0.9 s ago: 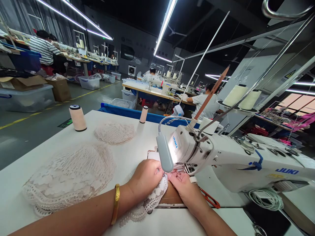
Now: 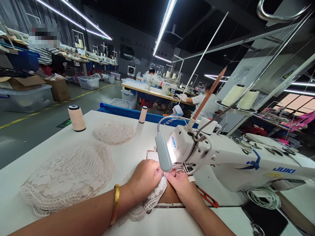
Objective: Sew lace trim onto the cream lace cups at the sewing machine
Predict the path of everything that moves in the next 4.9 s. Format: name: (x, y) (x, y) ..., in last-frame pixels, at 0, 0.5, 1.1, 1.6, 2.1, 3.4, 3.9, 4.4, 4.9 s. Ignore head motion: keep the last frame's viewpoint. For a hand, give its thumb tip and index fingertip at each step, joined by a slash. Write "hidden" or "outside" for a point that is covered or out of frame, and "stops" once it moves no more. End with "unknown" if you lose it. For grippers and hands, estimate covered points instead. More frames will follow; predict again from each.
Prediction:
cream lace cup: (151, 199) (151, 198) (152, 198) (153, 197) (153, 196) (162, 187) (161, 195) (162, 192) (161, 188)
left hand: (157, 171)/(154, 174) (157, 170)/(153, 174) (159, 168)/(155, 174) (158, 169)/(154, 173) (160, 171)/(157, 177) (156, 196)/(159, 200) (154, 193)/(158, 195) (156, 190)/(159, 191) (156, 186)/(158, 188)
right hand: (164, 169)/(163, 171) (162, 169)/(164, 172) (161, 168)/(163, 172) (162, 169)/(163, 172) (163, 170)/(168, 178) (176, 186)/(169, 185) (177, 188)/(168, 192) (177, 186)/(169, 188) (176, 184)/(167, 180)

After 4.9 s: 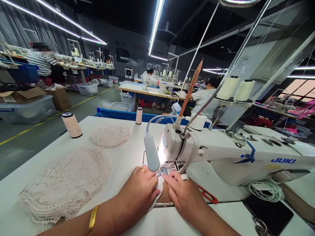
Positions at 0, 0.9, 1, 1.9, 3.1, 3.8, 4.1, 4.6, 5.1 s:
cream lace cup: (158, 188) (158, 175) (158, 175) (157, 173) (155, 179) (156, 176) (157, 175) (150, 206) (158, 191)
right hand: (174, 183)/(164, 180) (166, 177)/(164, 184) (166, 178)/(163, 185) (166, 176)/(164, 183) (173, 188)/(163, 190) (172, 185)/(162, 184) (171, 185)/(161, 185) (164, 192)/(162, 195) (172, 192)/(161, 191)

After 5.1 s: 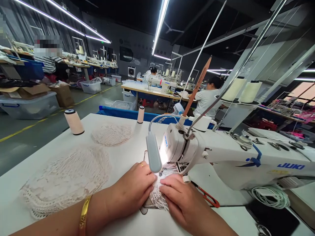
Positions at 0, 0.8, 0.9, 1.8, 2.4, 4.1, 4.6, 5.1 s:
cream lace cup: (158, 191) (165, 179) (165, 179) (165, 178) (160, 175) (112, 134) stops
cream lace cup: (67, 178) (67, 178) (67, 178) (67, 178) (67, 178) (67, 178) (49, 204) (29, 227)
left hand: (153, 185)/(151, 191) (154, 191)/(154, 198) (154, 189)/(152, 197) (152, 195)/(154, 199) (154, 178)/(150, 186) (107, 123)/(103, 121) (90, 168)/(82, 165) (85, 193)/(79, 201)
right hand: (172, 193)/(161, 191) (175, 195)/(164, 198) (174, 195)/(163, 197) (175, 194)/(164, 196) (174, 187)/(161, 182) (172, 186)/(161, 180) unknown

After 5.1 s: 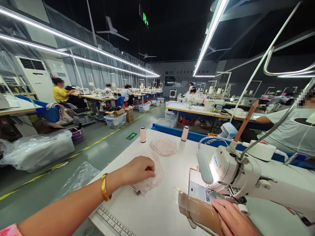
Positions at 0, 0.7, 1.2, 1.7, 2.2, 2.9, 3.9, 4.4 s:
cream lace cup: (148, 176) (209, 230) (216, 227) (218, 225) (215, 225) (213, 226) (216, 222) (216, 221)
left hand: (156, 177)/(153, 180) (205, 205)/(200, 203) (212, 207)/(204, 210) (213, 209)/(207, 206) unknown
right hand: (222, 214)/(208, 203) (208, 215)/(203, 202) (214, 210)/(215, 213) (215, 207)/(219, 217) (216, 208)/(219, 219) (215, 203)/(216, 213) (222, 207)/(212, 202) (224, 208)/(212, 201)

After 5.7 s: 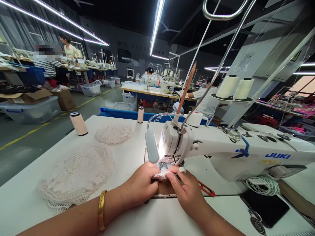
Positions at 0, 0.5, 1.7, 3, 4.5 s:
left hand: (155, 182)/(155, 185) (164, 187)/(152, 189) (158, 182)/(160, 191) (154, 182)/(156, 189) (154, 171)/(155, 175)
right hand: (170, 172)/(166, 177) (170, 174)/(168, 181) (166, 195)/(172, 193) (174, 186)/(164, 188) (171, 177)/(162, 172)

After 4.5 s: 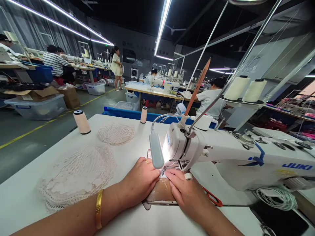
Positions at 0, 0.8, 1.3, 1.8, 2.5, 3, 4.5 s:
cream lace cup: (162, 173) (163, 197) (163, 194) (164, 182) (164, 176) (163, 173) (145, 212)
left hand: (156, 175)/(158, 179) (156, 186)/(155, 193) (156, 185)/(156, 190) (158, 200)/(157, 209) (157, 193)/(157, 201) (157, 181)/(159, 187) (149, 181)/(145, 185)
right hand: (175, 181)/(164, 175) (178, 190)/(169, 195) (178, 191)/(170, 194) (177, 193)/(167, 196) (177, 192)/(166, 194) (178, 186)/(164, 178) outside

